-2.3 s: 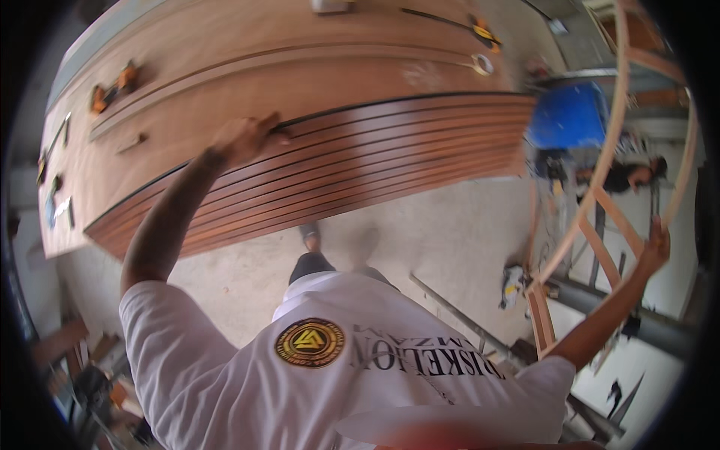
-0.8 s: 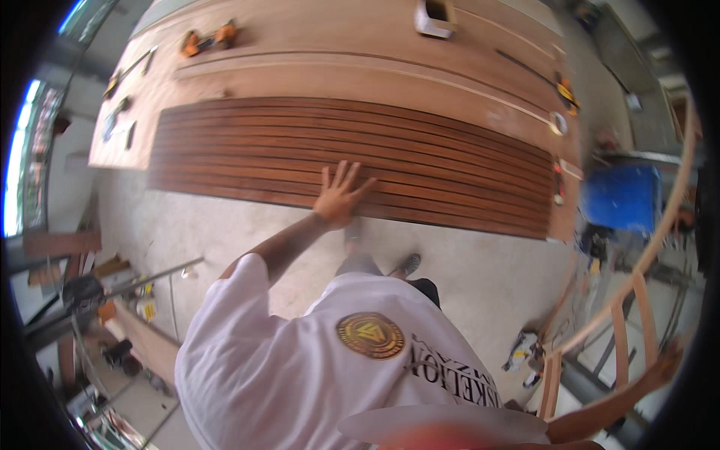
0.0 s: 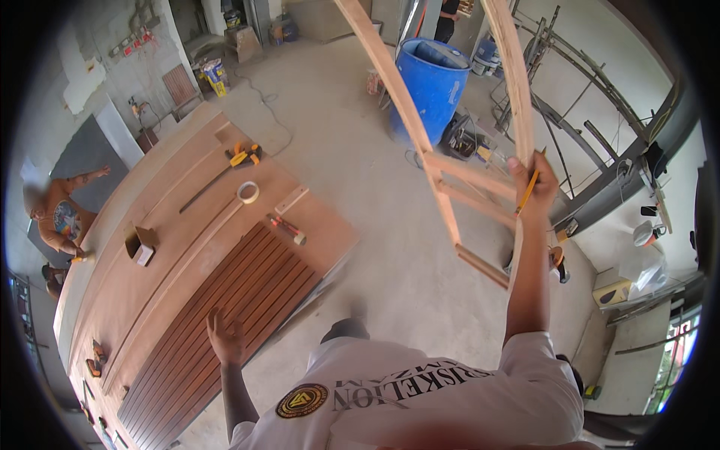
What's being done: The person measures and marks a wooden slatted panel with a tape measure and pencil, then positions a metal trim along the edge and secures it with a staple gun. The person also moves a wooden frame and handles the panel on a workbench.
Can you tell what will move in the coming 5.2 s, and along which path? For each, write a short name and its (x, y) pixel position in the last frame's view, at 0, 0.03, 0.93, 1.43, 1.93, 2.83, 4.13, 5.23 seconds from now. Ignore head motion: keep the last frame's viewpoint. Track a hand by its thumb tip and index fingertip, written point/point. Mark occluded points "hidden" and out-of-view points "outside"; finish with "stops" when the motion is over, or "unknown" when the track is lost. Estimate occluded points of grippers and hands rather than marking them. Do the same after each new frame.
ladder-like wooden frame: (461, 124) (459, 122) (426, 48) (419, 48) (422, 56) (422, 65) stops
yellow pencil: (526, 193) (522, 191) (483, 128) (460, 57) (437, 69) (434, 99) hidden (290, 126)
long silver metal bar: hidden hidden hidden hidden hidden hidden (421, 24) outside
left hand: (232, 324)/(218, 313) (240, 311)/(228, 299) (395, 11)/(396, 15) (391, 39)/(388, 42) (400, 57)/(394, 58) (371, 60)/(375, 63) (433, 13)/(437, 17) outside
right hand: (513, 158)/(521, 160) (508, 157)/(516, 159) (473, 126)/(478, 118) (448, 51)/(455, 42) (435, 66)/(437, 64) (438, 100)/(446, 104) (314, 97)/(310, 100) (288, 123)/(287, 129)

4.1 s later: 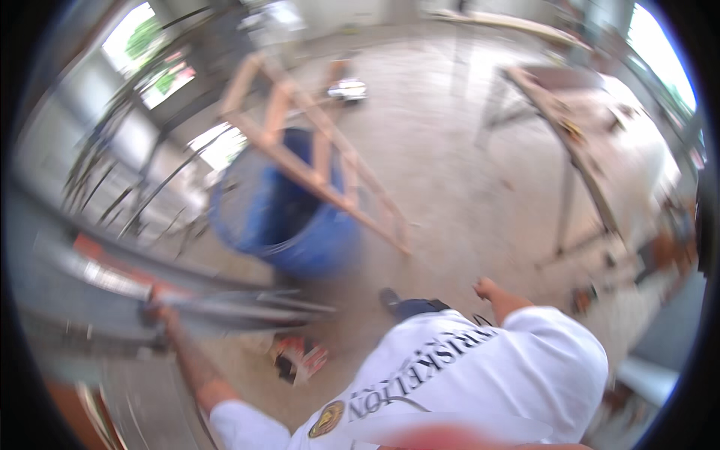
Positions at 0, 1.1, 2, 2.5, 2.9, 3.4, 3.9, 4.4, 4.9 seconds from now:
yellow pencil: hidden (521, 221) (547, 106) stops
long silver metal bar: (186, 301) (385, 169) outside outside outside outside (525, 1) (540, 18) (561, 47)
left hand: (148, 277)/(151, 273) (350, 55)/(304, 65) outside outside outside outside outside (564, 7)/(568, 6) (569, 50)/(570, 47)
right hand: (472, 287)/(476, 289) (521, 230)/(521, 232) (546, 114)/(547, 116) (521, 74)/(525, 77) (493, 59)/(498, 63) (527, 71)/(531, 75) (500, 38)/(516, 42) (511, 37)/(519, 38) (531, 50)/(539, 53)

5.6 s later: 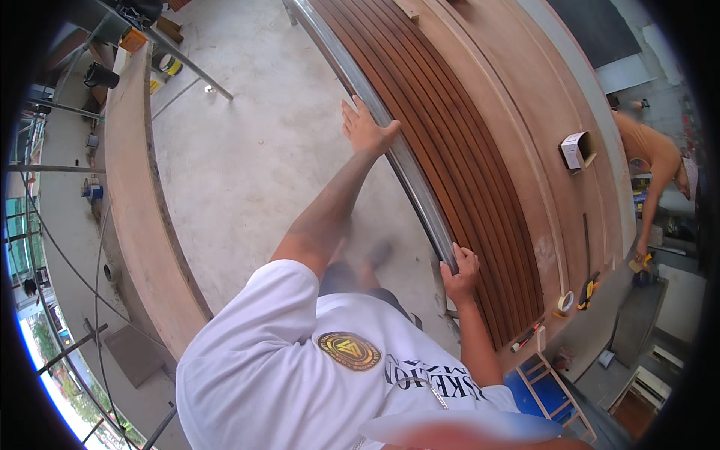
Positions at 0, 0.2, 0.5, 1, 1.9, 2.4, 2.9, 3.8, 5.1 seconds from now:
long silver metal bar: (385, 126) (383, 127) (389, 135) (397, 144) (398, 143) (397, 141) (398, 146) (431, 228) (438, 243)
left hand: (395, 124)/(352, 97) (394, 124)/(351, 98) (394, 125)/(350, 98) (393, 121)/(353, 95) (393, 121)/(355, 93) (394, 120)/(355, 94) (393, 121)/(355, 95) (375, 104)/(325, 93) (367, 329)/(370, 312)
right hand: (444, 264)/(455, 245) (441, 263)/(452, 244) (442, 264)/(453, 243) (443, 263)/(455, 242) (445, 262)/(456, 240) (444, 261)/(456, 241) (443, 263)/(454, 241) (506, 320)/(514, 313) (482, 354)/(492, 346)

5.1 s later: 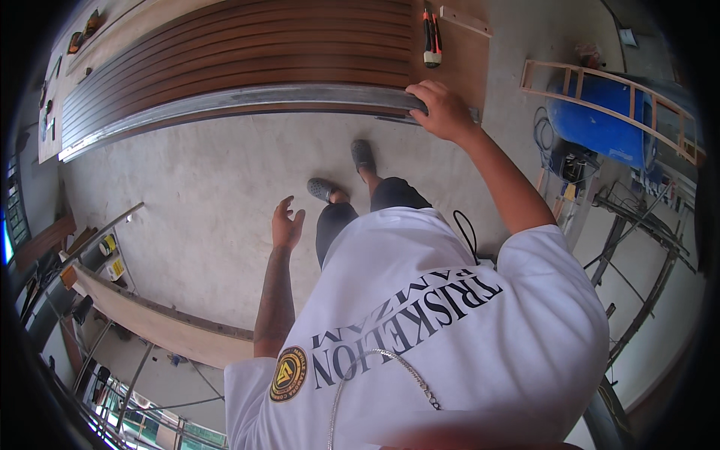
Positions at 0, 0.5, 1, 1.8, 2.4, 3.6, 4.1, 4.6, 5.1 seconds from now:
long silver metal bar: (231, 101) (234, 100) (235, 101) (261, 96) (261, 96) (178, 129) (220, 105) (261, 78) (254, 83)
red and black utility knife: (431, 38) (431, 38) (431, 38) (430, 35) (398, 0) (109, 77) (142, 180) (212, 212) (266, 193)
left hand: (301, 213)/(291, 197) (309, 136)/(297, 121) (311, 179)/(300, 169) (309, 188)/(294, 177) (298, 257)/(290, 258) (110, 125)/(112, 112) (150, 104)/(166, 97) (260, 82)/(312, 80) (252, 89)/(324, 89)
right hand: (415, 111)/(410, 91) (413, 110)/(409, 90) (413, 110)/(409, 90) (423, 44)/(439, 34) (394, 14)/(402, 8) (111, 85)/(120, 82) (149, 177)/(153, 171) (215, 207)/(214, 205) (279, 194)/(278, 185)

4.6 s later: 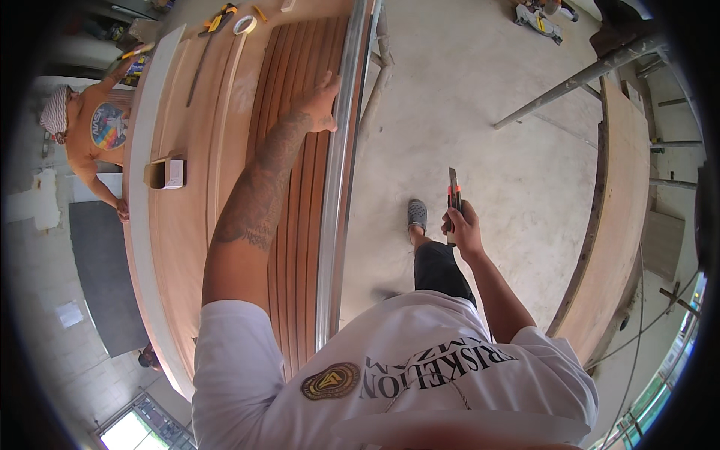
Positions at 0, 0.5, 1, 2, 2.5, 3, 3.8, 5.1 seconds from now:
long silver metal bar: (336, 180) (340, 181) (349, 177) (359, 175) (351, 178) (350, 178) (353, 179) (382, 177)
red and black utility knife: (453, 205) (437, 122) (376, 37) (380, 51) (375, 46) (373, 48) (381, 41) (385, 21)
left hand: (331, 124)/(337, 77) (336, 133)/(347, 73) (338, 135)/(348, 74) (344, 136)/(354, 79) (339, 134)/(349, 76) (338, 134)/(349, 76) (340, 134)/(350, 76) (347, 133)/(358, 72)
right hand: (451, 208)/(449, 210) (441, 116)/(433, 120) (377, 25)/(369, 34) (381, 33)/(375, 50) (374, 34)/(365, 40) (370, 38)/(362, 39) (381, 29)/(372, 34) (379, 14)/(376, 19)

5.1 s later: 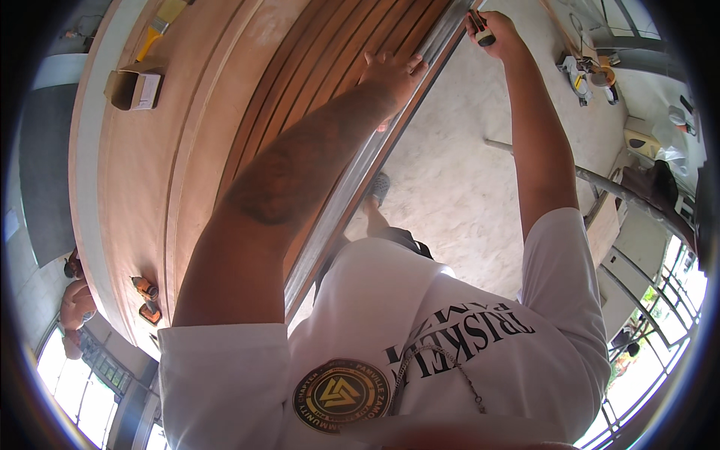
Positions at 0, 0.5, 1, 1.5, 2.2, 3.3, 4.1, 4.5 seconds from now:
long silver metal bar: (371, 152) (369, 153) (369, 149) (366, 152) (365, 151) (375, 136) (366, 149) (365, 153)
red and black utility knife: (479, 26) (475, 28) (496, 29) (480, 26) (493, 31) (480, 34) (474, 34) (469, 40)
left hand: (380, 124)/(424, 64) (379, 119)/(424, 64) (379, 121)/(425, 64) (376, 125)/(421, 64) (375, 122)/(423, 66) (422, 57)/(442, 27) (423, 57)/(439, 33) (420, 67)/(438, 42)
right hand: (477, 13)/(469, 15) (474, 14)/(475, 23) (496, 9)/(489, 15) outside/(475, 4) (490, 5)/(485, 12) (484, 15)/(474, 22) (475, 10)/(465, 14) (467, 14)/(459, 22)

